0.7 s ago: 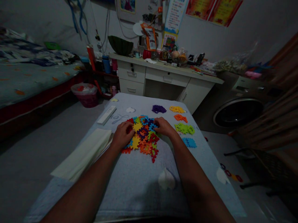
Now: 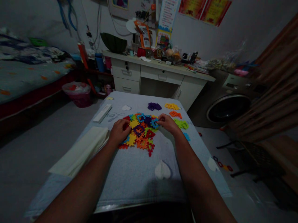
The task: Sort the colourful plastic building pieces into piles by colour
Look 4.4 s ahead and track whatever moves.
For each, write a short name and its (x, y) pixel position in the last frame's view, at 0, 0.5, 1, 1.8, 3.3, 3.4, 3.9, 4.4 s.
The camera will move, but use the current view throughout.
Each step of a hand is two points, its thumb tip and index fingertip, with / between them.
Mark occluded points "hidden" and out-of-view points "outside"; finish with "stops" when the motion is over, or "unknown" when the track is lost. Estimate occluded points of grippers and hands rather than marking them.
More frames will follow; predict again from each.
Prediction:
blue plastic piece: (155, 124) (188, 135) (185, 136) (183, 136) hidden hidden hidden hidden
red triangle piece: (150, 134) (150, 134) (150, 134) (150, 134) (161, 133) (170, 138) (185, 150) (187, 150)
right hand: (158, 123)/(159, 121) (190, 133)/(189, 131) (186, 137)/(187, 134) (185, 140)/(184, 131) (164, 138)/(162, 130) (172, 141)/(168, 133) (190, 155)/(184, 148) (190, 153)/(185, 147)

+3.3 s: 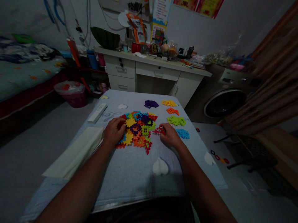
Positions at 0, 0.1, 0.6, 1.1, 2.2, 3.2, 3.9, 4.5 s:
red triangle piece: (158, 131) (167, 135) (182, 146) (184, 146) (185, 148) stops
red triangle piece: (148, 146) (148, 146) (148, 146) (148, 146) (152, 144) (160, 139) (188, 144) (188, 146)
right hand: (162, 135)/(159, 128) (169, 138)/(165, 130) (187, 150)/(181, 144) (188, 149)/(182, 144) (155, 149)/(149, 143) (166, 144)/(162, 138) (193, 148)/(189, 144) (145, 147)/(145, 140)

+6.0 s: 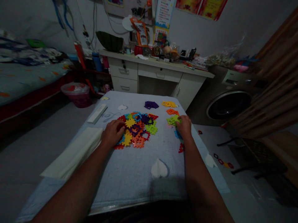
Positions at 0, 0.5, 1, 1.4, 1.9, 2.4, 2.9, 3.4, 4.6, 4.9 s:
lime green square piece: (152, 129) (152, 129) (152, 129) (148, 129) (156, 123) (178, 121) (177, 121) hidden hidden hidden
right hand: (178, 122)/(177, 119) (172, 123)/(171, 119) (153, 133)/(153, 127) (154, 133)/(152, 127) (161, 127)/(160, 121) (180, 121)/(181, 119) (180, 122)/(180, 120) (155, 130)/(155, 127) (152, 131)/(150, 125) (153, 131)/(149, 127)

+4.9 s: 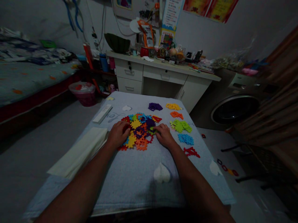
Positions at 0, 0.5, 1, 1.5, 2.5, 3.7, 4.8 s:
purple plastic piece: (150, 123) (150, 123) (150, 123) (150, 123) (150, 123) (157, 117) (157, 108)
right hand: (156, 133)/(152, 129) (156, 134)/(153, 130) (157, 133)/(153, 130) (157, 132)/(152, 130) (157, 132)/(152, 130) (159, 122)/(157, 121) (158, 109)/(159, 106)

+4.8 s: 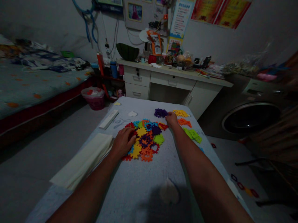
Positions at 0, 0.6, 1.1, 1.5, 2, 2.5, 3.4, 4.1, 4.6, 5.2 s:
red triangle piece: (163, 127) (163, 127) (163, 127) (169, 125) (201, 157) (199, 168) (201, 167) hidden hidden hidden
right hand: (165, 116)/(166, 113) (165, 130)/(163, 126) (164, 131)/(163, 125) (169, 131)/(167, 125) (203, 164)/(198, 155) (202, 174)/(197, 165) (163, 143)/(160, 140) (166, 144)/(161, 139) (166, 144)/(161, 139) (159, 144)/(160, 137)

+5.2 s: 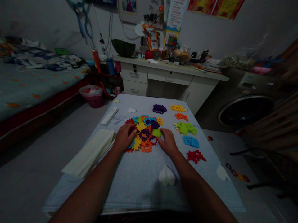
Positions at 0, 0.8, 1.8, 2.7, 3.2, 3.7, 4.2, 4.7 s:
lime green gear piece: (157, 133) (159, 133) (185, 125) (182, 127) (187, 128) hidden hidden hidden
small lime green piece: hidden hidden (157, 132) (157, 132) (157, 132) (157, 133) (169, 131) (192, 127)
right hand: (158, 137)/(159, 130) (164, 131)/(163, 136) (190, 125)/(189, 122) (181, 126)/(179, 124) (162, 135)/(159, 130) (162, 137)/(159, 135) (171, 133)/(172, 128) (191, 127)/(194, 127)

